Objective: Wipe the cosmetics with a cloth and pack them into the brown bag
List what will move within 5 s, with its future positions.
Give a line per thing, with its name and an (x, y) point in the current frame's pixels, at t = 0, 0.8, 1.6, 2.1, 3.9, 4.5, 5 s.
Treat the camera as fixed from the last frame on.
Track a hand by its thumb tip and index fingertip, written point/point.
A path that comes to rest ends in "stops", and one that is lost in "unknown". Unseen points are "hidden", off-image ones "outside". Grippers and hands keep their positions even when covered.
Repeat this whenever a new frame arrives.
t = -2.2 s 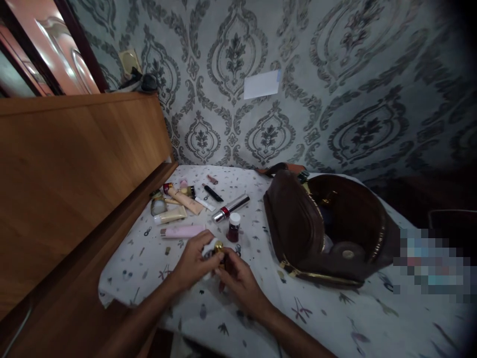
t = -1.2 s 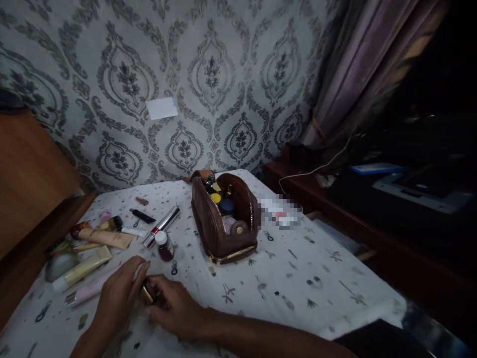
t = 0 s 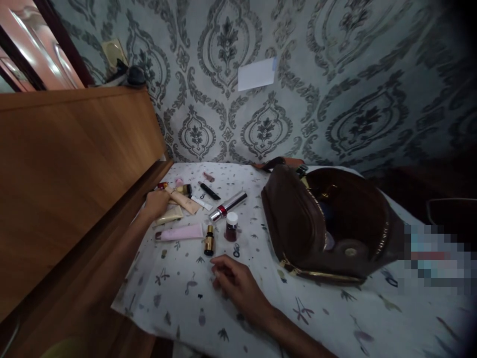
slim beige tube with silver cap: hidden (185, 201) (239, 250) (234, 256) (236, 247) (241, 270) (250, 255)
white wiping cloth: hidden (176, 211) (230, 251) (215, 264) (224, 242) (228, 272) (226, 289)
left hand: (171, 200)/(168, 199) (186, 207)/(184, 207) (237, 252)/(237, 240) (226, 266)/(224, 274) (232, 218)/(228, 225) (256, 262)/(241, 277) (250, 279)/(239, 283)
right hand: (212, 270)/(208, 266) (216, 266)/(211, 263) (233, 257)/(228, 261) (235, 249)/(232, 252) (236, 260)/(233, 266) (251, 246)/(239, 244) (256, 243)/(244, 239)

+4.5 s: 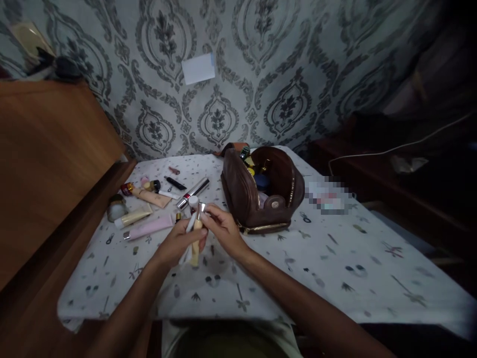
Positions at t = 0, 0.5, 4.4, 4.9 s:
slim beige tube with silver cap: (197, 237) (203, 224) (265, 158) (264, 158)
white wiping cloth: (189, 242) (188, 255) hidden hidden
left hand: (208, 227)/(200, 243) (205, 241)/(201, 249) unknown
right hand: (201, 215)/(195, 217) (204, 212)/(199, 213) (264, 149)/(262, 151) (265, 148)/(260, 149)

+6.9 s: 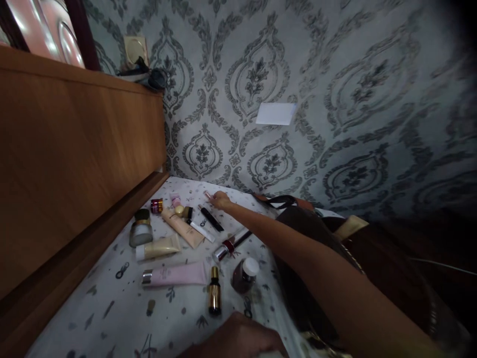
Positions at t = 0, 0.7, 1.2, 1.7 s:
black tube with silver cap: (212, 219) (203, 215) (189, 270) (240, 342)
white wiping cloth: hidden (259, 338) (168, 241) hidden
right hand: (208, 202)/(211, 201) (204, 221)/(209, 220) (187, 278)/(194, 284) outside

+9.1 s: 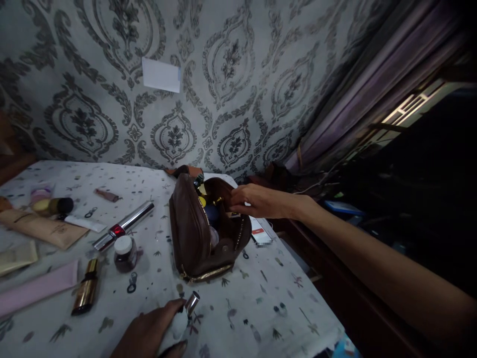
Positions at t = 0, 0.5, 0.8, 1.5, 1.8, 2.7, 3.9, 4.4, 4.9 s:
black tube with silver cap: hidden hidden (186, 316) (155, 343) outside outside (254, 312) (223, 297) (158, 302)
white wiping cloth: hidden hidden (175, 328) (159, 307) (155, 318) outside (171, 311) (183, 315) (134, 335)
right hand: (229, 209)/(234, 216) (238, 217)/(232, 213) (228, 210)/(220, 207) (224, 220)/(223, 217) (165, 305)/(163, 286) (190, 325)/(182, 292) (229, 340)/(213, 308) (196, 322)/(189, 293) (150, 313)/(146, 292)

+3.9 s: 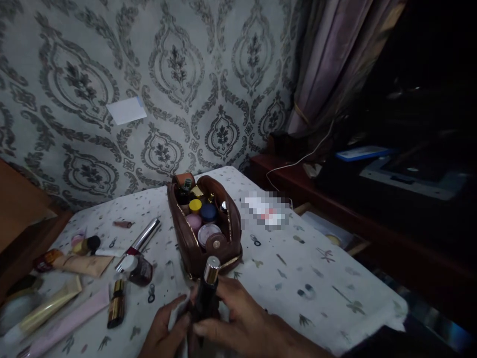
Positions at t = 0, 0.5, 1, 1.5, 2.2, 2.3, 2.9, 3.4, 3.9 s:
small gold and black bottle: (116, 303) (116, 303) (116, 303) (116, 303) (116, 303) (116, 303) (117, 316) (135, 317) (133, 340)
black tube with silver cap: (205, 300) (191, 293) (129, 306) (141, 305) (122, 315) stops
white wiping cloth: (180, 315) (187, 318) (148, 341) (113, 280) (117, 269) (109, 271) (100, 335) outside outside
left hand: (185, 311)/(186, 302) (205, 329)/(201, 307) (161, 320)/(165, 311) (123, 282)/(120, 265) (127, 267)/(126, 258) (120, 269)/(119, 260) (111, 334)/(117, 329) (113, 319)/(133, 322) (131, 322)/outside
right hand: (195, 331)/(186, 304) (193, 321)/(190, 296) (149, 319)/(152, 301) (154, 304)/(161, 290) (159, 303)/(157, 285) (158, 303)/(157, 285) (138, 316)/(143, 300) (143, 302)/(151, 296) (135, 331)/(142, 320)

